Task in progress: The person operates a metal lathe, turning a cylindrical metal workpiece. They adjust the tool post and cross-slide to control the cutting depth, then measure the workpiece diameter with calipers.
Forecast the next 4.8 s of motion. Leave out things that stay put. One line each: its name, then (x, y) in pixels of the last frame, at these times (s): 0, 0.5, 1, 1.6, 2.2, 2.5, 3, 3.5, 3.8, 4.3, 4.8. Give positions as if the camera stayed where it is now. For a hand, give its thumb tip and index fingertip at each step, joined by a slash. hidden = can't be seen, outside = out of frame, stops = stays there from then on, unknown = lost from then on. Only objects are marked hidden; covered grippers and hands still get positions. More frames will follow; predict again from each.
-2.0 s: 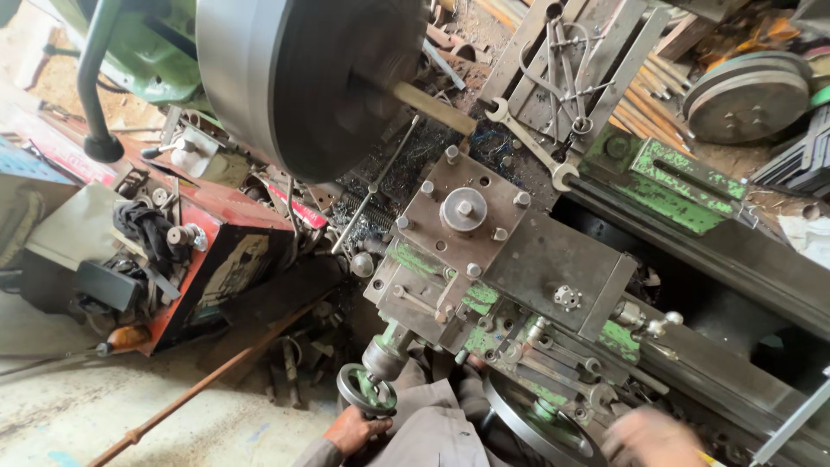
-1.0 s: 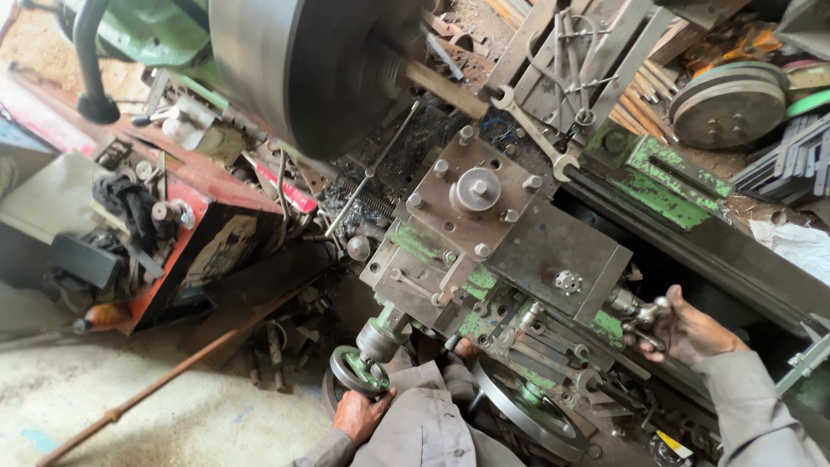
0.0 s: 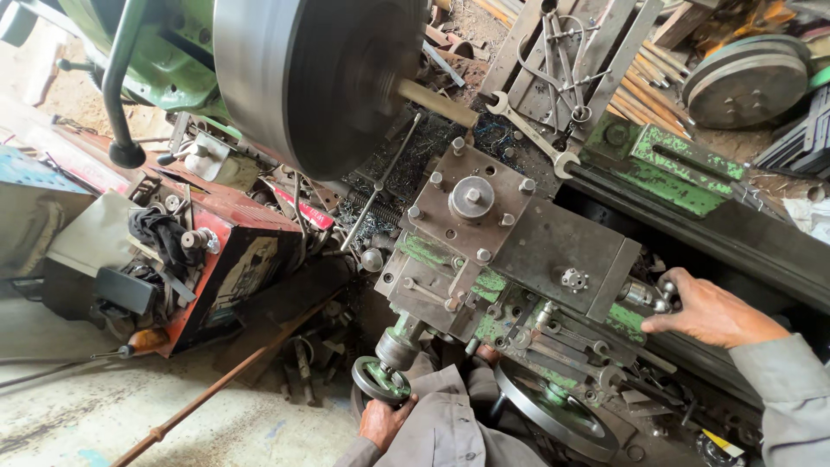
steel ball crank handle: (663, 300) (665, 299) (661, 302) (655, 298) (648, 291) (653, 301) stops
left hand: (414, 399)/(406, 402) (392, 412)/(373, 363) (392, 412)/(383, 380) (391, 410)/(384, 382) (392, 408)/(384, 384) (382, 398)/(380, 390) (391, 387)/(388, 387) (398, 386)/(394, 387) (450, 389)/(436, 372) (617, 375)/(659, 347) (642, 327)/(688, 290)
right hand: (649, 329)/(674, 278) (634, 322)/(674, 286) (640, 320)/(664, 288) (643, 308)/(651, 275) (649, 308)/(667, 273) (656, 314)/(656, 291) (627, 315)/(668, 265) (645, 299)/(658, 278) (646, 295)/(654, 286) (642, 290)/(643, 292) (635, 297)/(640, 295)

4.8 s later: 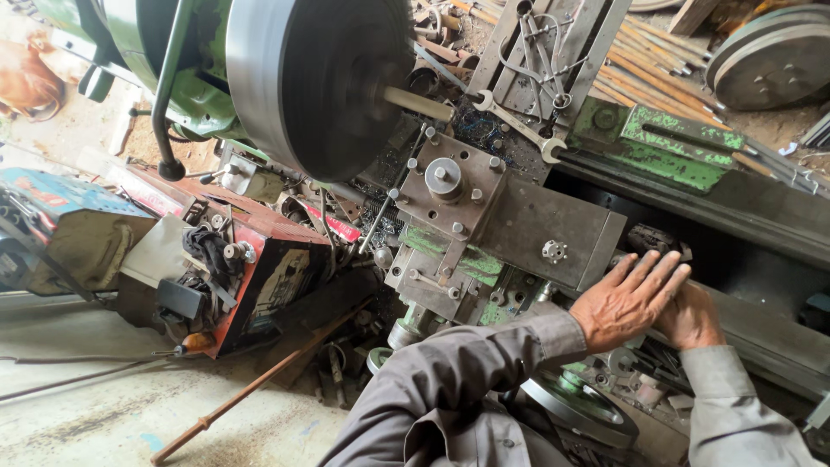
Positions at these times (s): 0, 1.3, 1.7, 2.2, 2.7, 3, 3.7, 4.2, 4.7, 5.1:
left hand: (644, 310)/(684, 267) (662, 284)/(669, 247) (655, 303)/(664, 257) (650, 310)/(651, 270) (653, 313)/(671, 263) (658, 308)/(681, 262) (666, 284)/(677, 242) (658, 289)/(668, 240) (661, 307)/(662, 284) (652, 314)/(662, 294)
right hand: (651, 287)/(659, 286) (665, 287)/(658, 275) (657, 310)/(675, 271) (655, 308)/(667, 277) (682, 295)/(668, 278) (673, 293)/(666, 285) (682, 302)/(664, 296) (655, 287)/(690, 246) (643, 292)/(681, 255) (654, 287)/(671, 257)

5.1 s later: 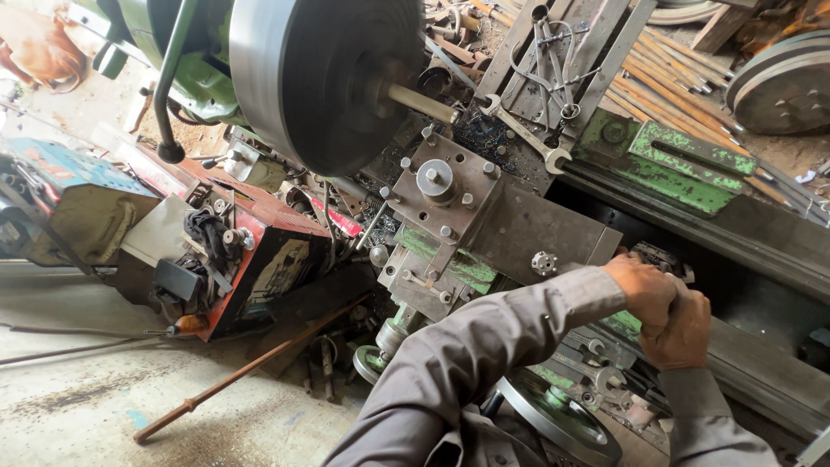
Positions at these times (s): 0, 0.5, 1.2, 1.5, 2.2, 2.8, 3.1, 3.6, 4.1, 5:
left hand: (641, 330)/(654, 310) (643, 339)/(672, 288) (648, 315)/(669, 272) (650, 302)/(657, 261) (651, 329)/(668, 250) (642, 340)/(665, 293) (642, 322)/(670, 284) (653, 310)/(668, 266) (649, 314)/(672, 263) (635, 327)/(660, 274)
right hand: (646, 302)/(666, 273) (640, 308)/(649, 301) (664, 306)/(650, 290) (667, 301)/(652, 293) (653, 327)/(664, 298) (684, 311)/(665, 292) (681, 312)/(667, 306) (671, 315)/(664, 312) (640, 307)/(679, 271) (637, 302)/(656, 280)

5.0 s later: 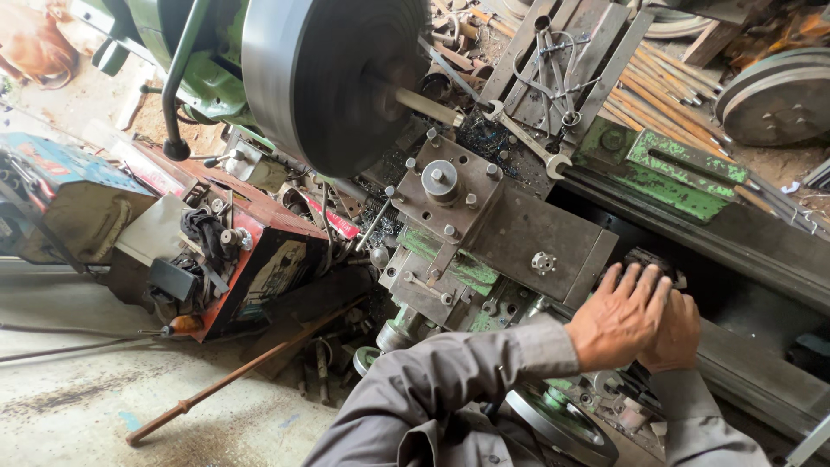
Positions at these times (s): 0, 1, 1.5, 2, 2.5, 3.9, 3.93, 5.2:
steel ball crank handle: (654, 302) (658, 303) (659, 308) (655, 303) (643, 295) (643, 306) (643, 307) (639, 313)
left hand: (633, 329)/(658, 277) (645, 315)/(668, 273) (646, 336)/(680, 257) (649, 322)/(672, 254) (601, 389)/(644, 353) (373, 388)/(369, 353) (372, 388)/(369, 354) (368, 391)/(366, 361)
right hand: (633, 305)/(651, 285) (659, 311)/(647, 297) (653, 339)/(668, 285) (650, 322)/(656, 291) (653, 310)/(642, 297) (621, 315)/(619, 299) (622, 314)/(623, 299) (650, 317)/(648, 315)

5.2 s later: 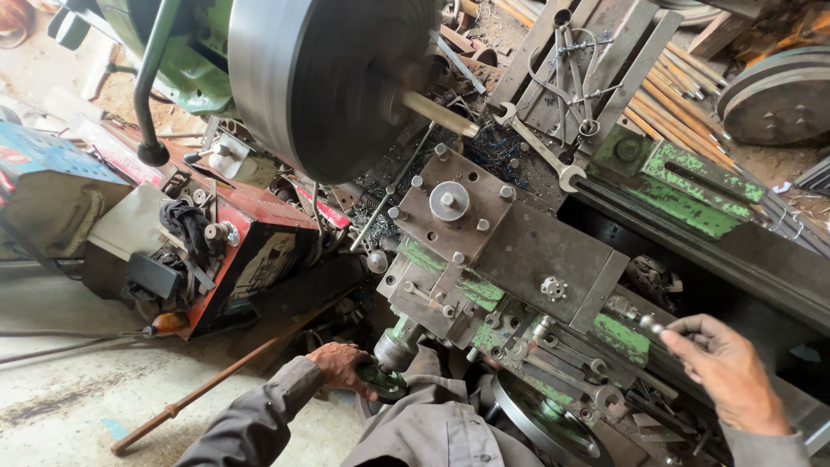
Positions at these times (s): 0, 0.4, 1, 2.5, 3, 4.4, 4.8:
steel ball crank handle: (651, 324) (649, 323) (660, 318) (666, 317) (664, 319) (681, 311) (677, 322)
left hand: (372, 404)/(368, 369) (374, 408)/(370, 359) (388, 409)/(368, 361) (655, 324)/(678, 281) (655, 320)/(665, 306) (668, 339)/(678, 319) (658, 338)/(677, 301)
right hand: (664, 330)/(661, 326) (679, 297)/(673, 301) (675, 311)/(668, 316) (647, 338)/(652, 308) (658, 324)/(667, 301) (668, 332)/(659, 301) (687, 327)/(679, 291)

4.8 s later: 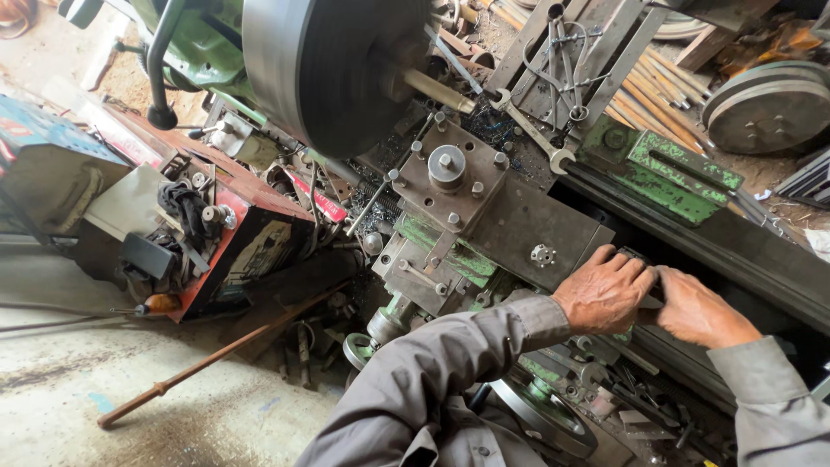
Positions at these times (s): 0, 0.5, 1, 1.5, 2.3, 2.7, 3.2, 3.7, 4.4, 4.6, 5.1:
left hand: (630, 308)/(647, 273) (621, 315)/(648, 263) (633, 304)/(636, 291) (638, 312)/(635, 299) (639, 320)/(634, 297) (625, 323)/(648, 295) (641, 306)/(650, 285) (635, 302)/(643, 283) (628, 301)/(632, 287) (636, 301)/(634, 291) (635, 327)/(637, 303)
right hand: (658, 307)/(652, 273) (658, 314)/(662, 288) (645, 312)/(677, 286) (637, 324)/(625, 317) (632, 327)/(623, 301) (620, 326)/(623, 304) (622, 322)/(636, 293) (648, 297)/(625, 294) (643, 301)/(624, 298) (645, 303)/(626, 299) (647, 314)/(622, 300)

